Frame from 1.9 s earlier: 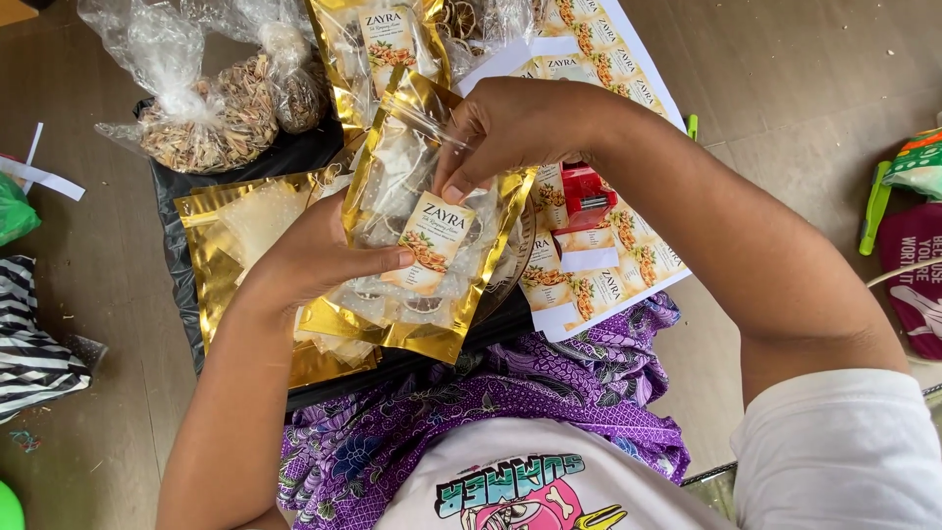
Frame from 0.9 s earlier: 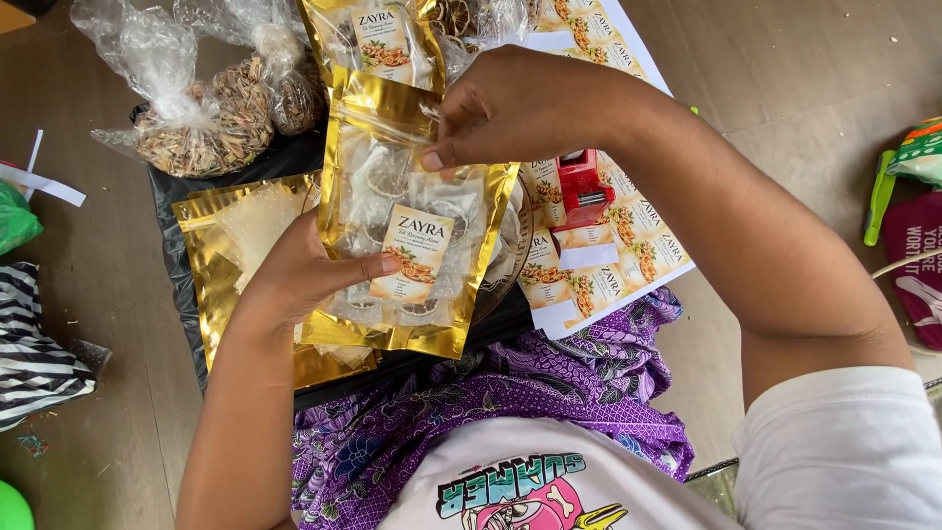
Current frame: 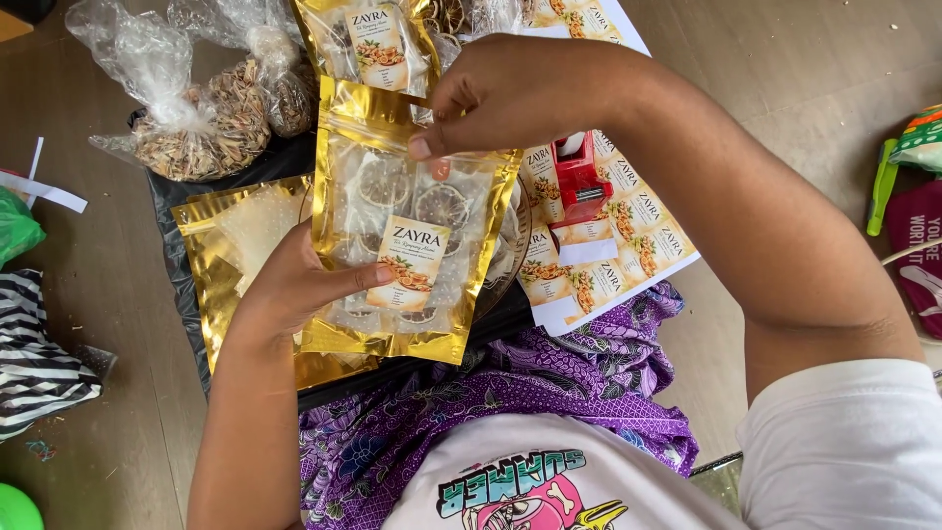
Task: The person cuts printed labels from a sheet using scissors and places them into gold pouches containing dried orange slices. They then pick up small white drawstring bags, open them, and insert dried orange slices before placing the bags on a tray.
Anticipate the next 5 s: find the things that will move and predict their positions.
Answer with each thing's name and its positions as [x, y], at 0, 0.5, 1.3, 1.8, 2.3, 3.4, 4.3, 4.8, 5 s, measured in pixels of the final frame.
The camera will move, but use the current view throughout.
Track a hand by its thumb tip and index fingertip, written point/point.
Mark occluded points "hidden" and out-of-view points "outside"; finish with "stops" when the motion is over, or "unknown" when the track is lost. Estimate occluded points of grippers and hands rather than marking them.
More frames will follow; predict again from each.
gold ZAYRA pouch with tea bags and two orange slices at the top: [409, 228] [407, 227] [401, 226] [402, 226] [401, 229] [407, 236] [405, 240] [399, 233] [377, 210]
left hand: [379, 280]/[380, 228] [377, 283]/[377, 229] [387, 284]/[383, 231] [394, 284]/[387, 230] [393, 287]/[385, 234] [403, 291]/[393, 242] [329, 174]/[333, 172] [318, 169]/[321, 161] [285, 153]/[282, 170]
right hand: [415, 151]/[463, 170] [444, 103]/[464, 131] [447, 85]/[451, 120] [429, 190]/[421, 139] [438, 194]/[436, 148] [421, 213]/[419, 151] [391, 192]/[404, 159] [378, 146]/[352, 97] [397, 54]/[418, 20]

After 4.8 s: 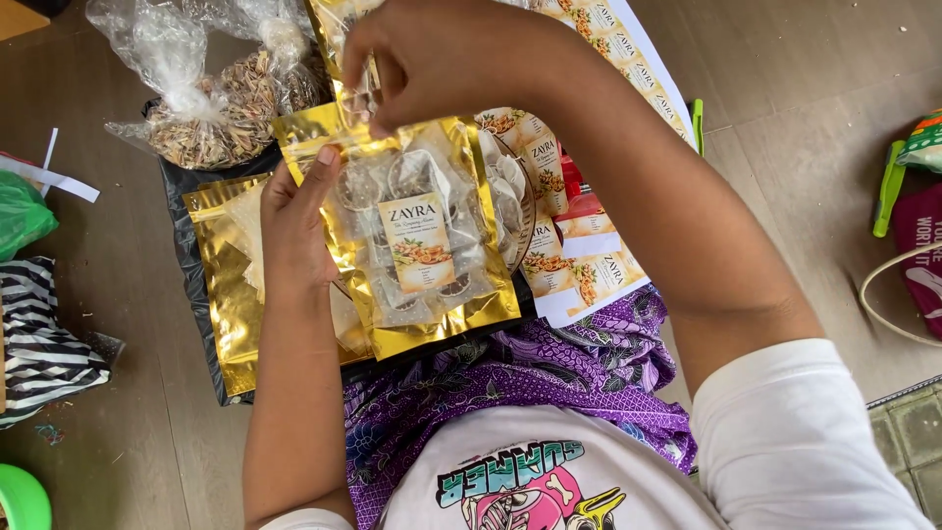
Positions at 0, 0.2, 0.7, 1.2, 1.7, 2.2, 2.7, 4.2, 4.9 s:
gold ZAYRA pouch with tea bags and two orange slices at the top: [405, 224] [383, 202] [390, 175] stops
left hand: [326, 159]/[328, 152] [294, 143]/[290, 160] [319, 124]/[314, 121] [317, 123]/[311, 121] [344, 119]/[332, 110] [345, 116]/[332, 106] [345, 112]/[336, 107] [297, 122]/[299, 120] [336, 119]/[324, 100]
right hand: [386, 136]/[361, 87] [408, 43]/[428, 10] [415, 87]/[409, 81] [404, 97]/[403, 84] [396, 104]/[399, 86] [394, 102]/[400, 85] [398, 99]/[402, 88] [405, 96]/[414, 93] [395, 98]/[402, 91]

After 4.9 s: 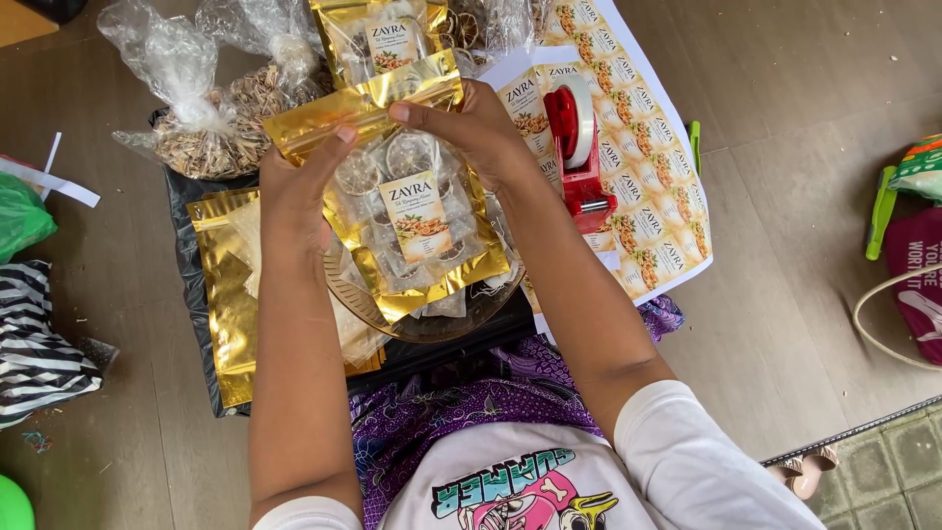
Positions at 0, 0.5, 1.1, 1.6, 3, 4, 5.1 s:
gold ZAYRA pouch with tea bags and two orange slices at the top: [396, 191] [395, 191] [397, 189] [397, 192] [394, 192] [403, 199] [411, 208]
left hand: [345, 138]/[334, 119] [329, 138]/[324, 132] [329, 164]/[327, 152] [317, 137]/[316, 144] [337, 138]/[332, 131] [393, 129]/[358, 93] [344, 152]/[335, 150]
right hand: [402, 118]/[408, 112] [403, 118]/[409, 109] [406, 118]/[409, 106] [406, 121]/[409, 110] [406, 118]/[407, 104] [404, 124]/[404, 105] [439, 141]/[439, 122]

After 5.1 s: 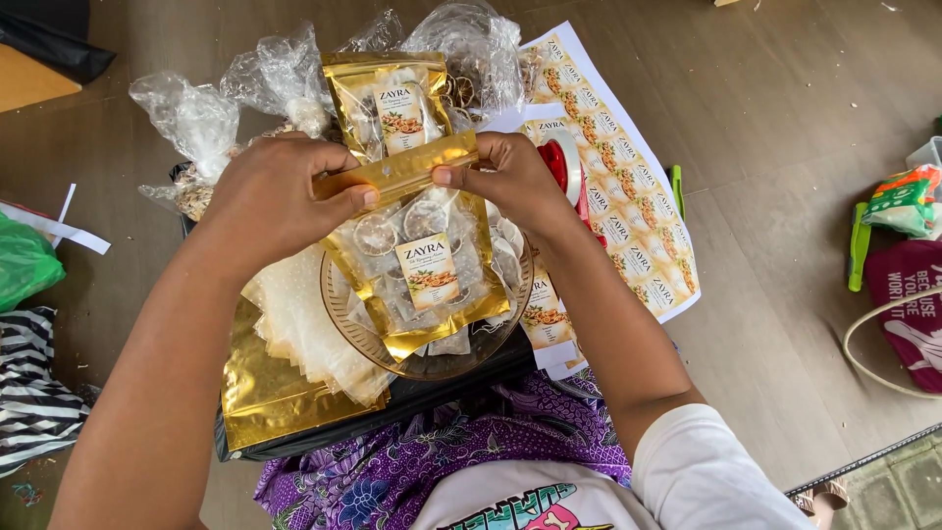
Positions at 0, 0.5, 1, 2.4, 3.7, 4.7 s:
gold ZAYRA pouch with tea bags and two orange slices at the top: [415, 247] [412, 243] [407, 230] [363, 171] [499, 83] [466, 82]
gold ZAYRA pouch filled with tea bags: [391, 103] [391, 103] [391, 103] [391, 103] [391, 103] [246, 129]
left hand: [353, 196]/[345, 194] [324, 199]/[333, 178] [315, 177]/[290, 112] [318, 226]/[331, 217] [353, 132]/[326, 124] [208, 181]/[203, 169]
right hand: [442, 186]/[442, 168] [466, 157]/[456, 162] [466, 137]/[454, 141] [465, 215]/[466, 224] [551, 53]/[568, 17] [509, 72]/[514, 42]

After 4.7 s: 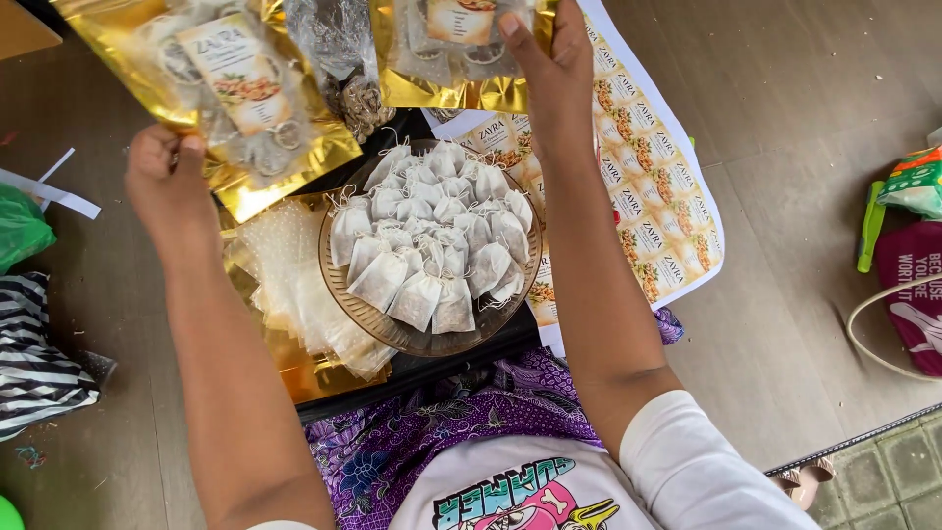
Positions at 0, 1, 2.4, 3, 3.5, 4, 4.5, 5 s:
gold ZAYRA pouch with tea bags and two orange slices at the top: [461, 32] [364, 49] [349, 73] [365, 82] stops
gold ZAYRA pouch filled with tea bags: [224, 81] [220, 100] [242, 113] stops
left hand: [193, 144]/[188, 131] [309, 119]/[275, 78] [258, 182]/[166, 142] [252, 182]/[199, 156] [311, 147]/[291, 98] [349, 146]/[333, 118] [357, 163]/[345, 141] [339, 197]/[359, 172]
right hand: [508, 24]/outside [418, 77]/[427, 41] [418, 99]/[422, 63] [426, 110]/[442, 62] [456, 74]/[445, 69] [445, 117]/[439, 106] [445, 124]/[435, 109] [453, 137]/[448, 146]

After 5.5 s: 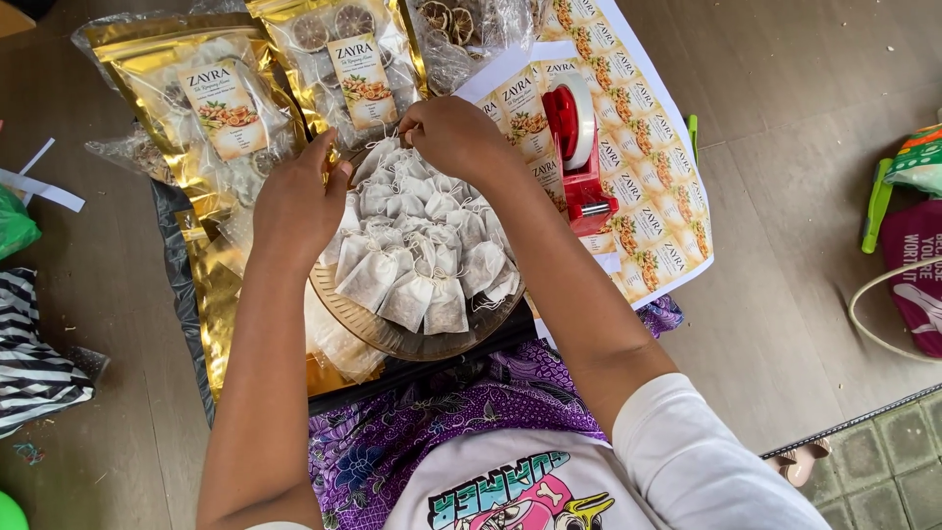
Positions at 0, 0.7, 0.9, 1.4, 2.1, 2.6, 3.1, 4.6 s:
gold ZAYRA pouch with tea bags and two orange slices at the top: [346, 71] [341, 80] [344, 78] [344, 81] [342, 78] [341, 77] [342, 75] [358, 89]
left hand: [341, 169]/[328, 133] [338, 159]/[293, 131] [343, 165]/[302, 132] [331, 203]/[334, 175] [335, 196]/[333, 172] [359, 189]/[339, 165] [367, 186]/[345, 165] [317, 300]/[331, 261]
right hand: [417, 136]/[410, 141] [413, 146]/[419, 86] [409, 149]/[412, 93] [412, 141]/[411, 96] [412, 140]/[406, 96] [413, 142]/[405, 93] [414, 145]/[405, 94] [484, 365]/[497, 366]

